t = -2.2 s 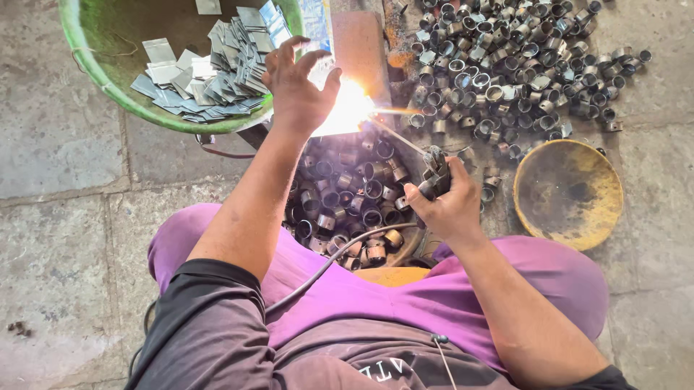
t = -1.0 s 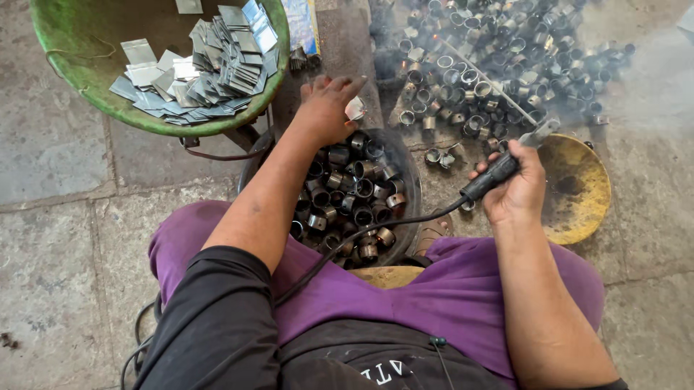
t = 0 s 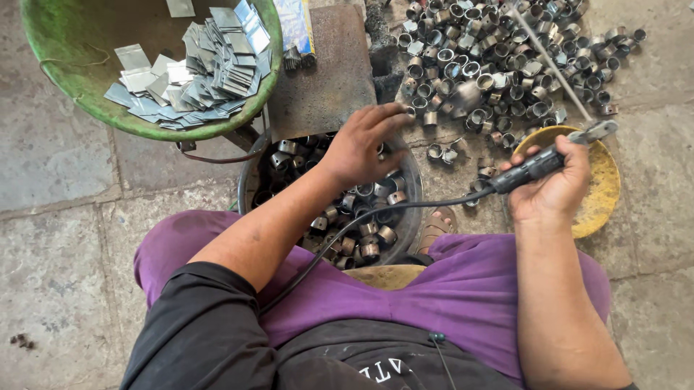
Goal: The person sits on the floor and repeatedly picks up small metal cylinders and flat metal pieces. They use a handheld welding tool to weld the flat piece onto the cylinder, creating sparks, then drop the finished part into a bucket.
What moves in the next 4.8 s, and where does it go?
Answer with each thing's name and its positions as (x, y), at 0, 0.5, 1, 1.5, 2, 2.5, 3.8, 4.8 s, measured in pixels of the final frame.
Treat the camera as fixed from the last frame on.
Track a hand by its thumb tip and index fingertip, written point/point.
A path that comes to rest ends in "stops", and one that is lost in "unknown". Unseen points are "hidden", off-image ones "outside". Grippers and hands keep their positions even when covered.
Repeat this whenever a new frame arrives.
black welding electrode holder with rod: (542, 163) (538, 162) (536, 160) (530, 161) (534, 167) (523, 166) (512, 166) (512, 164)
short metal cylinder: hidden (372, 181) (405, 128) (365, 105) stops
flat square metal piece: hidden hidden hidden hidden hidden hidden (131, 94) (362, 105)
left hand: (395, 158)/(404, 127) (379, 193)/(374, 175) (395, 153)/(390, 134) (360, 122)/(364, 110) (233, 60)/(225, 38) (249, 92)/(235, 68) (185, 85)/(164, 67) (357, 115)/(348, 101)
right hand: (566, 141)/(545, 140) (552, 140)/(547, 137) (547, 141)/(546, 140) (537, 144)/(541, 142) (542, 145)/(538, 145) (530, 145)/(533, 144) (516, 149)/(522, 145) (505, 152)/(515, 145)

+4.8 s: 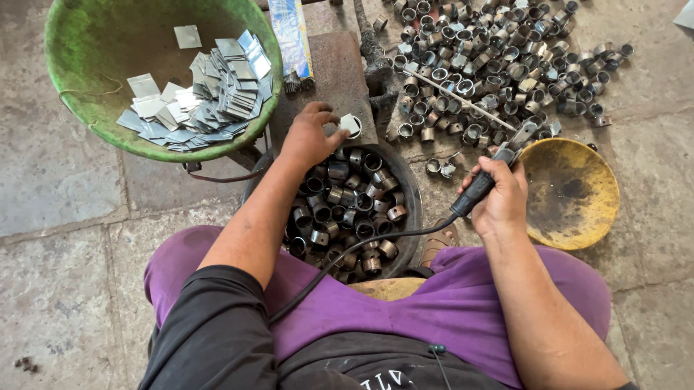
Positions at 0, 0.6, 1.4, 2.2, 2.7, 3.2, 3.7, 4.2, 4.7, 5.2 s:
black welding electrode holder with rod: (493, 171) (488, 165) (445, 179) (431, 183) (431, 183) (443, 176) (415, 188) (414, 188) (445, 172) (490, 175)
left hand: (345, 135)/(336, 122) (345, 138)/(337, 116) (343, 139)/(336, 126) (343, 139)/(338, 127) (339, 138)/(337, 116) (346, 144)/(332, 131) (299, 91)/(293, 75) (302, 89)/(298, 75) (300, 88)/(296, 68) (344, 150)/(356, 105)
right hand: (485, 161)/(495, 153) (472, 161)/(491, 154) (411, 197)/(449, 164) (404, 200)/(437, 163) (403, 199)/(435, 165) (409, 187)/(451, 155) (388, 207)/(419, 165) (388, 205)/(413, 167) (418, 187)/(447, 157) (503, 152)/(503, 151)

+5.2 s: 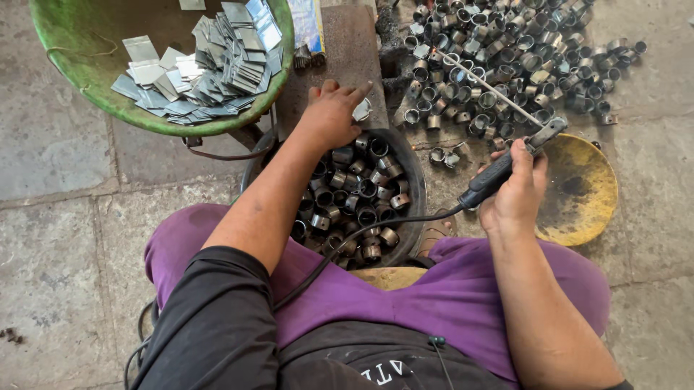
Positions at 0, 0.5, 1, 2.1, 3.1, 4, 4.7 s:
black welding electrode holder with rod: (505, 166) (533, 168) (546, 158) (524, 161) (515, 158) (494, 158) (462, 168)
left hand: (353, 131)/(368, 84) (357, 172)/(370, 138) (314, 203)/(310, 195) (357, 135)/(357, 121) (218, 92)/(209, 70) (350, 121)/(346, 114) (350, 121)/(345, 108)
right hand: (521, 143)/(520, 142) (559, 145)/(546, 147) (587, 139)/(552, 142) (550, 136)/(539, 142) (529, 136)/(529, 139) (487, 145)/(499, 138) (431, 184)/(468, 147)

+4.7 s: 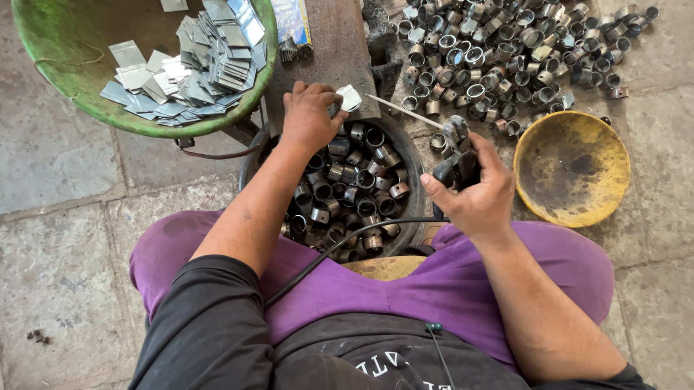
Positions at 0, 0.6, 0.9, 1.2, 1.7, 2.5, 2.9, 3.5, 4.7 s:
black welding electrode holder with rod: (455, 158) (444, 159) (444, 160) (444, 160) (443, 158) (443, 156) (447, 152) (419, 161) (509, 145)
left hand: (344, 115)/(338, 101) (345, 120)/(340, 101) (345, 120)/(340, 101) (344, 120)/(340, 102) (344, 119)/(341, 99) (348, 117)/(329, 90) (339, 116)/(340, 94) (309, 75)/(307, 50) (355, 122)/(362, 69)
right hand: (423, 176)/(461, 136) (414, 178)/(449, 138) (414, 177)/(449, 138) (412, 178)/(449, 137) (413, 177)/(447, 138) (417, 174)/(442, 142) (414, 170)/(453, 133) (392, 181)/(427, 139) (532, 121)/(513, 127)

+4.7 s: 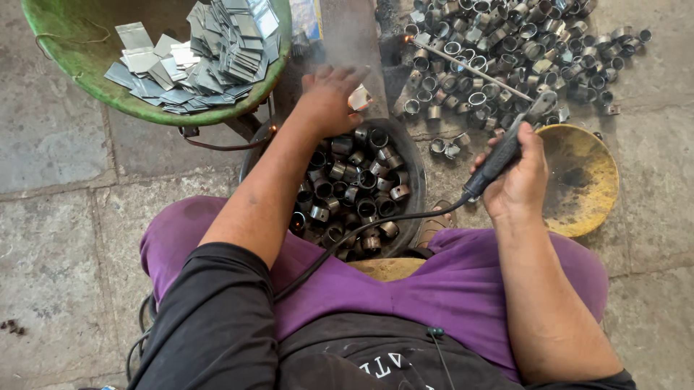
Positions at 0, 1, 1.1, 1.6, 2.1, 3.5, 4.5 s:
black welding electrode holder with rod: (506, 149) (540, 152) (547, 153) (544, 154) (540, 148) (527, 147) (493, 146)
short metal cylinder: (359, 100) (390, 167) (441, 109) hidden hidden hidden hidden
flat square metal piece: (359, 97) (391, 166) (443, 107) hidden hidden hidden hidden
short metal cylinder: hidden hidden hidden (381, 163) (350, 90) stops
left hand: (355, 121)/(365, 68) (379, 186)/(404, 158) (416, 148)/(424, 114) (368, 183)/(381, 176) (356, 116)/(355, 109) (211, 89)/(192, 70) (346, 108)/(335, 78)
right hand: (530, 126)/(511, 132) (577, 126)/(551, 131) (587, 132)/(558, 135) (577, 129)/(551, 131) (574, 125)/(549, 131) (554, 124)/(538, 126) (480, 139)/(495, 129)

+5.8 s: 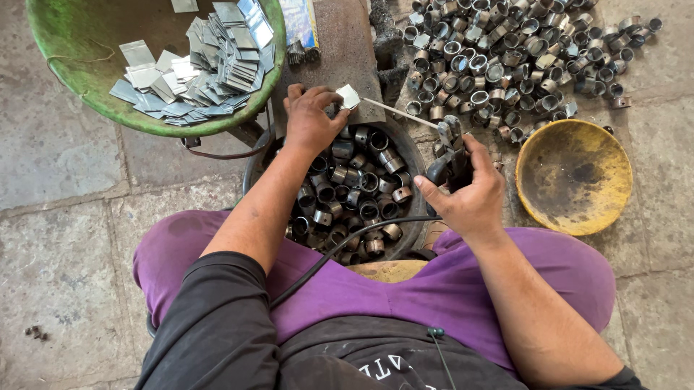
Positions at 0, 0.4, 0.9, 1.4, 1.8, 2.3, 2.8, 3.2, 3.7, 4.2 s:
black welding electrode holder with rod: (451, 157) (441, 159) (440, 159) (439, 159) (442, 152) (416, 156) (414, 157) (473, 141) (499, 147) (523, 145)
short metal cylinder: (347, 100) (347, 100) (347, 100) (347, 100) (347, 100) (347, 100) (347, 100) (347, 100) (352, 99) (358, 144)
flat square metal piece: (347, 96) (347, 95) (348, 97) (349, 96) (349, 95) (349, 95) (349, 95) (349, 95) (351, 96) (358, 141)
left hand: (347, 114)/(339, 101) (347, 112)/(339, 101) (346, 115)/(339, 102) (345, 113)/(339, 98) (343, 102)/(337, 84) (315, 64)/(307, 47) (316, 61)/(309, 47) (313, 62)/(307, 38) (347, 116)/(359, 69) (348, 167)/(365, 127)
right hand: (417, 179)/(460, 137) (412, 181)/(448, 140) (411, 181)/(449, 141) (410, 181)/(449, 140) (410, 174)/(453, 132) (387, 183)/(427, 135) (386, 182)/(423, 134) (461, 134)/(475, 124) (514, 125)/(510, 128) (554, 119)/(534, 129)

